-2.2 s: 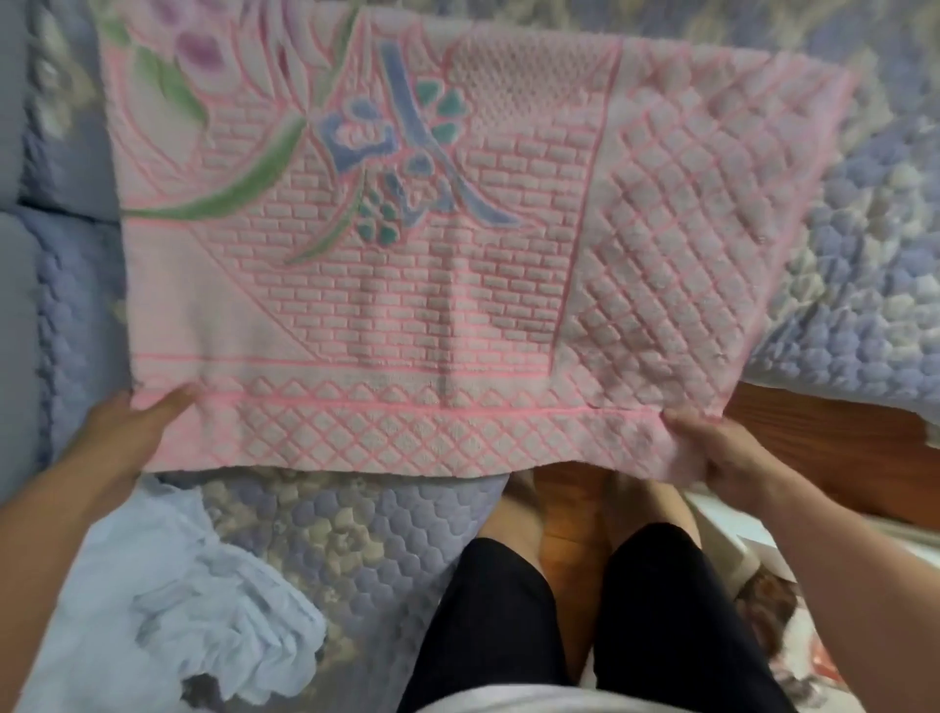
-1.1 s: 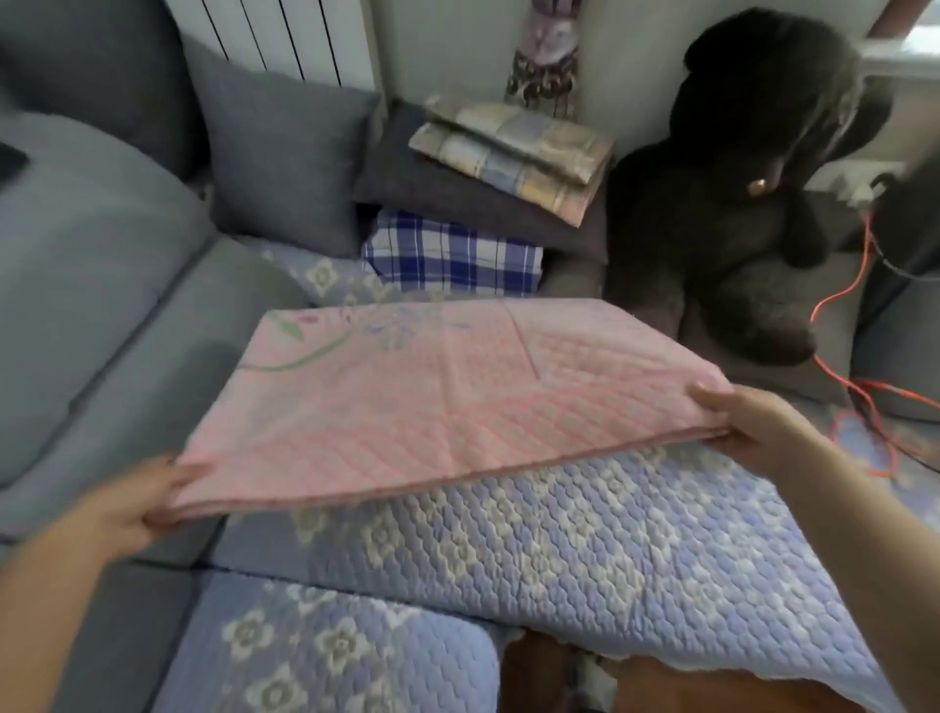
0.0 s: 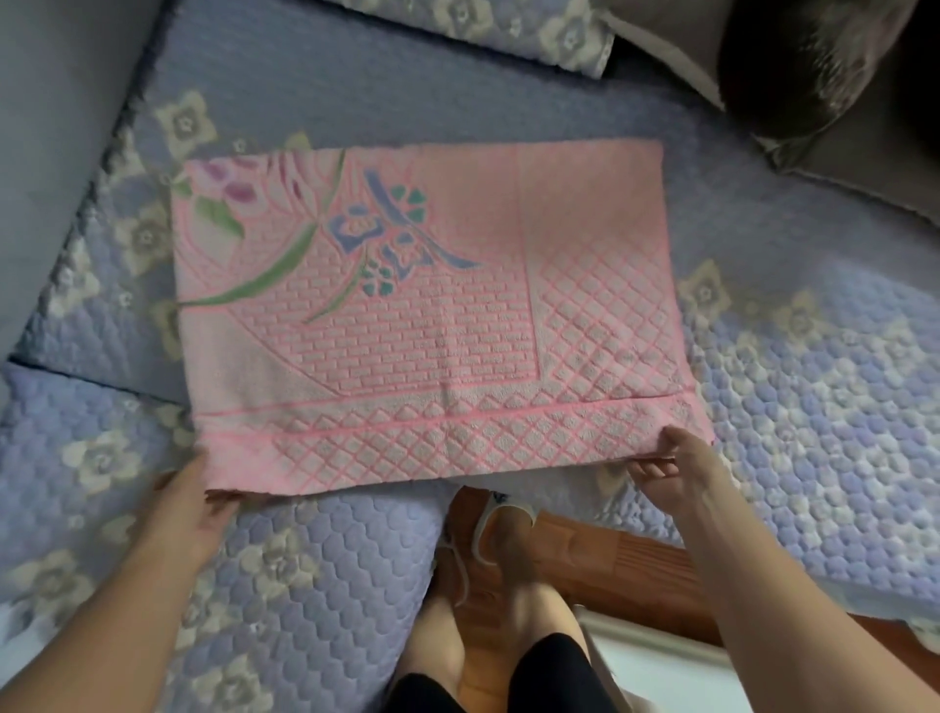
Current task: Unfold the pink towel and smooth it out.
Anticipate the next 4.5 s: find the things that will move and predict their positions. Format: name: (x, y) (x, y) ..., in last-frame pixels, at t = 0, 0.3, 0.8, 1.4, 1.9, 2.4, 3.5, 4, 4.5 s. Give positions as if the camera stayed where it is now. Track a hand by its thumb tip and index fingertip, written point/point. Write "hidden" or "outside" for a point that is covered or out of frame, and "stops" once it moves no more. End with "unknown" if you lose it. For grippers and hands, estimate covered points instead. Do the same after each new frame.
pink floral towel: (438, 312) (430, 305) (447, 301) (433, 306) (430, 310) (451, 308) (491, 299) stops
left hand: (214, 456)/(219, 454) (199, 413)/(216, 397) (188, 355)/(221, 339) (175, 451)/(179, 445) (445, 489)/(440, 460) (605, 364)/(608, 354) (644, 357)/(648, 348) (651, 331)/(647, 349) (617, 293)/(586, 311)
right hand: (656, 430)/(653, 437) (668, 431)/(641, 443) (529, 446)/(500, 470) (645, 409)/(629, 419) (659, 437)/(658, 438) (618, 369)/(611, 366) (665, 340)/(658, 347) (677, 355)/(670, 375) (722, 384)/(715, 380)

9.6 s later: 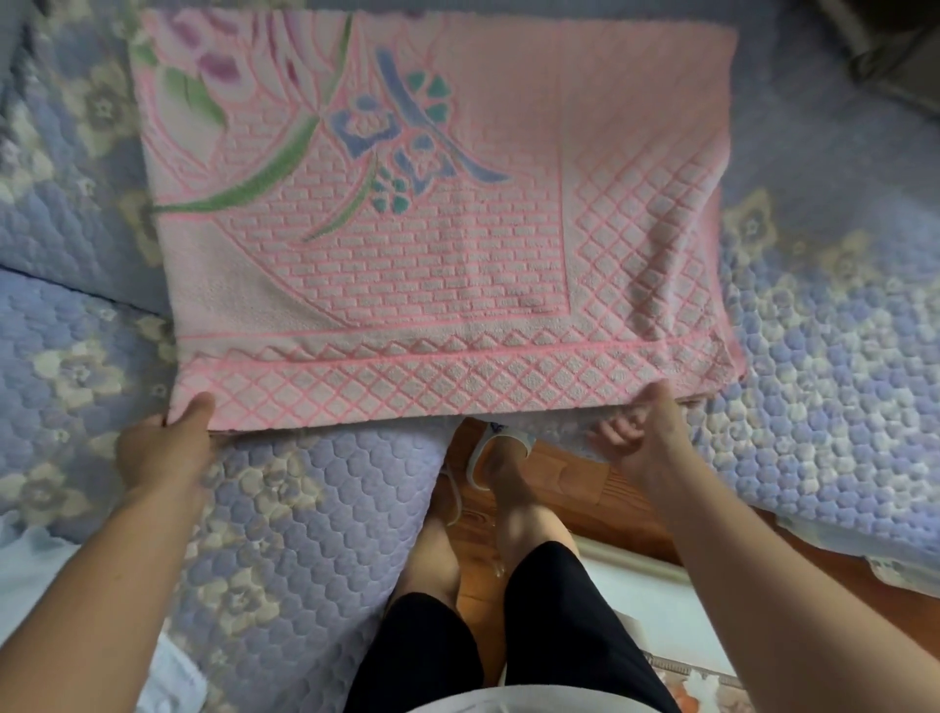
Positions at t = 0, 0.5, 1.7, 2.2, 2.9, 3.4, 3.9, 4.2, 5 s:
pink floral towel: (448, 221) (458, 215) (468, 228) (468, 223) (467, 190) (465, 201) (460, 220) (461, 223) (479, 272)
left hand: (207, 391)/(201, 424) (106, 353)/(139, 313) (190, 398)/(200, 385) (200, 366)/(223, 357) (181, 300)/(201, 275) (153, 351)/(164, 342) (224, 369)/(215, 387) (221, 357)/(217, 365) (252, 474)/(237, 466)
right hand: (635, 391)/(627, 406) (590, 374)/(560, 396) (724, 363)/(719, 372) (705, 344)/(703, 342) (720, 279)/(710, 266) (734, 327)/(725, 317) (689, 365)/(690, 374) (697, 357)/(679, 361) (693, 355)/(715, 322)

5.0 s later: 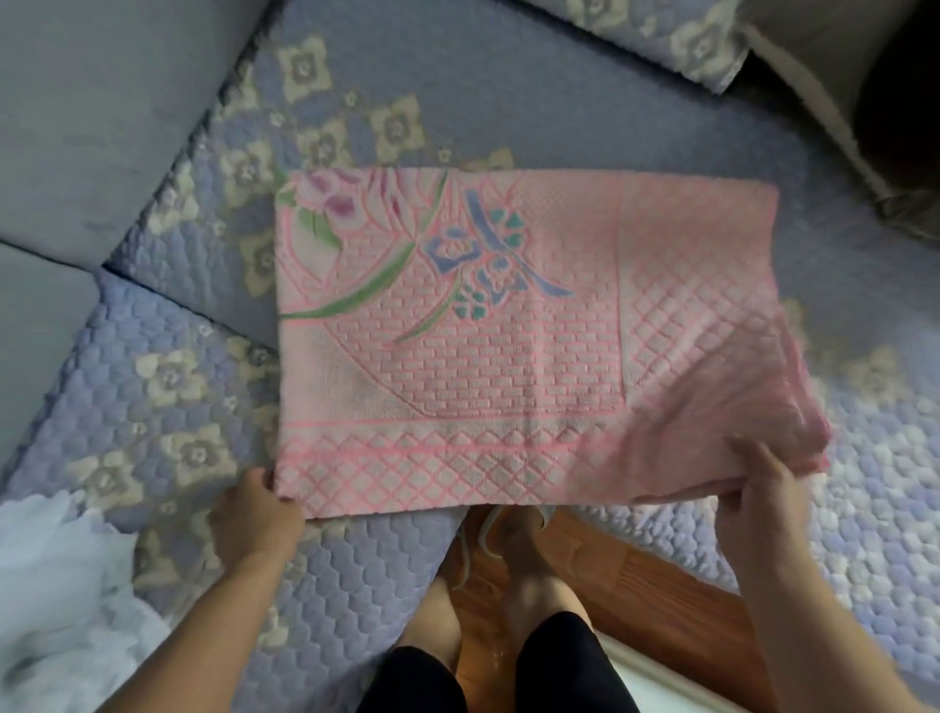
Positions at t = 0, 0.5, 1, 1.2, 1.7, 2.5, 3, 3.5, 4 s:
pink floral towel: (532, 338) (345, 334) (339, 367) (344, 352) (360, 328) (376, 317) (390, 330) (386, 319) (390, 325)
left hand: (295, 492)/(282, 482) (301, 465)/(300, 452) (307, 482)/(294, 467) (305, 473)/(290, 460) (302, 459)/(294, 448) (377, 308)/(360, 255) (376, 238)/(352, 194) (336, 324)/(377, 310) (313, 360)/(345, 350)
right hand: (724, 439)/(745, 412) (300, 517)/(292, 463) (290, 230)/(282, 177) (288, 213)/(301, 189) (340, 183)/(386, 178) (347, 215)/(346, 161) (460, 183)/(462, 137) (483, 334)/(457, 324) (493, 367)/(477, 342)

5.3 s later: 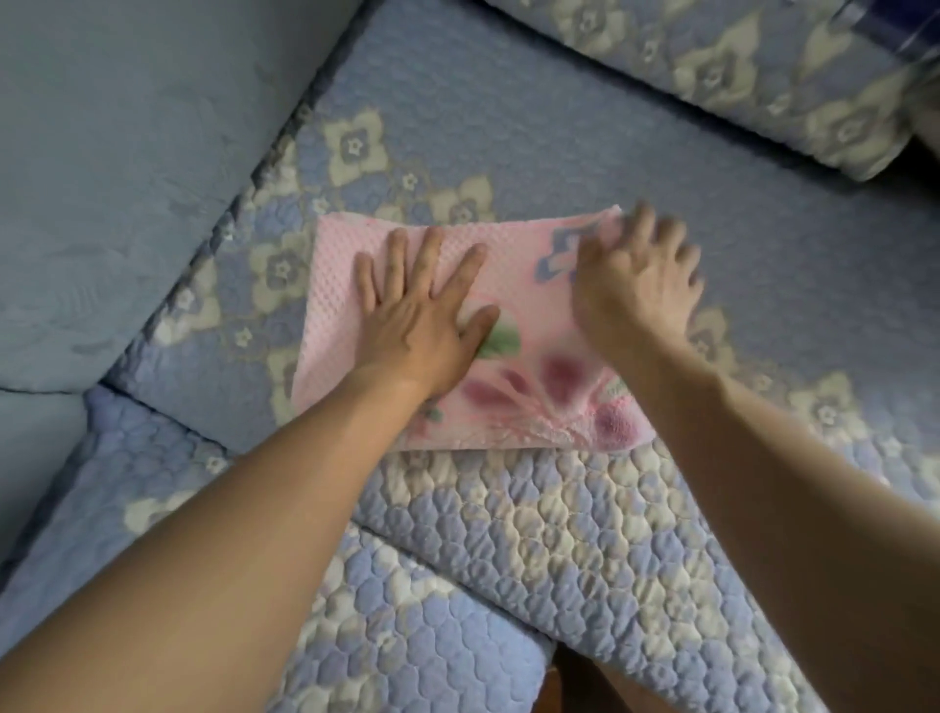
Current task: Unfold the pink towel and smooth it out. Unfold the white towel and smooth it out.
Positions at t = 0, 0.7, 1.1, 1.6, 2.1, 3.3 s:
pink floral towel: (477, 335) (477, 347) (487, 290) (461, 290) (476, 279) (476, 279)
left hand: (488, 308)/(471, 247) (364, 239)/(323, 262) (473, 199)/(467, 126) (491, 208)/(453, 161) outside outside
right hand: (600, 228)/(638, 210) (592, 236)/(606, 266) (642, 246)/(686, 240) (572, 249)/(604, 212) (529, 595)/(462, 514) outside

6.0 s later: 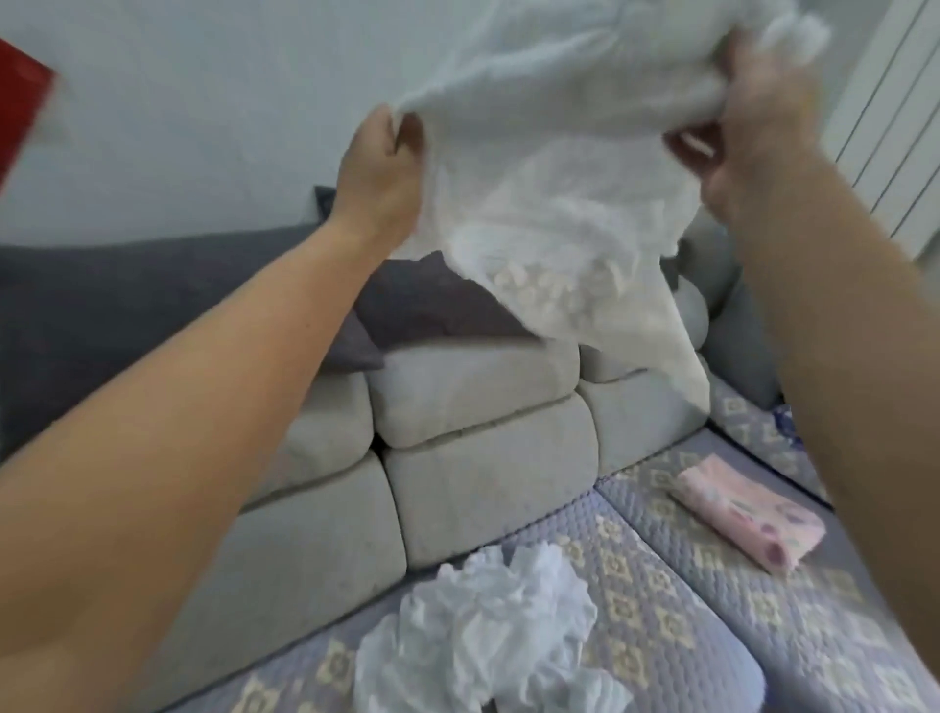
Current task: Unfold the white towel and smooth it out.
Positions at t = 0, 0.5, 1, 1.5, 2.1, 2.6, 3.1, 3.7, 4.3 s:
white lace towel: (566, 191) (456, 333) (446, 513) (387, 512) (417, 449) (413, 460) (379, 497) (434, 518) (550, 375)
left hand: (404, 119)/(411, 156) (353, 187)/(355, 223) (506, 331)/(476, 269) (406, 378)/(400, 377) (206, 277)/(256, 290) (268, 344)/(284, 319) outside (212, 394)/(212, 400) (342, 233)/(319, 242)
right hand: (719, 36)/(693, 61) (673, 212)/(675, 237) (506, 261)/(499, 272) (462, 279)/(453, 278) (472, 227)/(509, 262) (513, 288)/(498, 298) (551, 487)/(514, 470) (659, 390)/(661, 393) outside

